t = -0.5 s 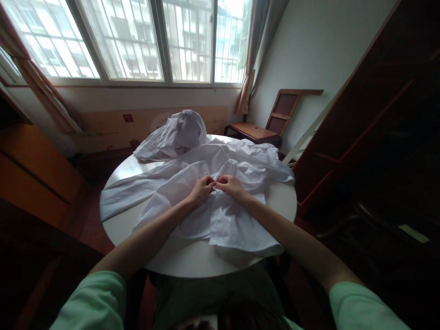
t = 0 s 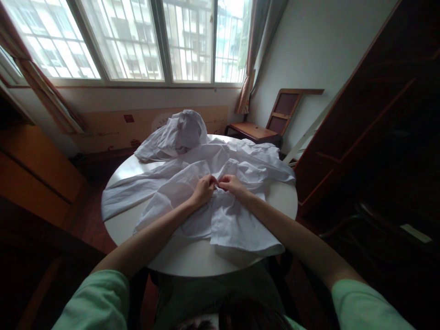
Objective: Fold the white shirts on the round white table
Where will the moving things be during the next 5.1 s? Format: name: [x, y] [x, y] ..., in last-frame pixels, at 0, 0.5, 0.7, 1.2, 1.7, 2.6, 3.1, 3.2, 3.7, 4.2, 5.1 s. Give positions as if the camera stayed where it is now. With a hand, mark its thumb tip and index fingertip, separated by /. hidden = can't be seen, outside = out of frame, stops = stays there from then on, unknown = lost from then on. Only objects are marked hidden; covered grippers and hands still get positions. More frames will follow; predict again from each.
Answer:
white button-up shirt: [215, 194] [216, 195] [216, 194] [216, 194] [215, 195] [216, 195] [211, 205] stops
left hand: [214, 183]/[217, 185] [213, 183]/[216, 185] [211, 185]/[216, 186] [208, 186]/[215, 186] [216, 182]/[214, 184] [212, 192]/[215, 191] [203, 202]/[203, 205] [207, 193]/[206, 197] [217, 184]/[219, 184] [220, 179]/[218, 181] [221, 178]/[219, 178]
right hand: [216, 184]/[220, 186] [218, 184]/[219, 185] [217, 184]/[218, 185] [217, 185]/[218, 187] [218, 185]/[217, 185] [236, 176]/[233, 176] [230, 178]/[229, 179] [228, 177]/[225, 178] [227, 184]/[222, 184] [223, 178]/[220, 178] [219, 179]/[221, 179]

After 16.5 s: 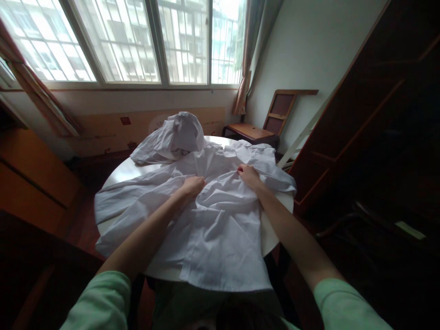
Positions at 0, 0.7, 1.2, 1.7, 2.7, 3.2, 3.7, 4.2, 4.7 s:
white button-up shirt: [210, 205] [207, 217] stops
left hand: [205, 187]/[203, 191] [218, 177]/[215, 175] stops
right hand: [239, 173]/[236, 174] [217, 181]/[223, 181] [227, 164]/[224, 165] [220, 173]/[223, 175] [219, 173]/[217, 175] [218, 172]/[217, 172] [219, 174]/[218, 173] stops

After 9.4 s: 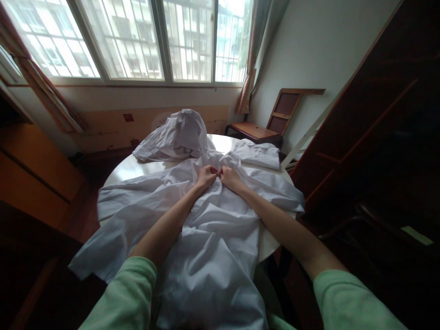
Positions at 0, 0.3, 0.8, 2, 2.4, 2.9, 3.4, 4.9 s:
right hand: [222, 174]/[219, 174] [221, 174]/[219, 174] [218, 172]/[219, 172] [221, 170]/[223, 167] [220, 171]/[220, 168] [219, 169]/[220, 170] [219, 171]/[219, 173] [224, 166]/[222, 165]

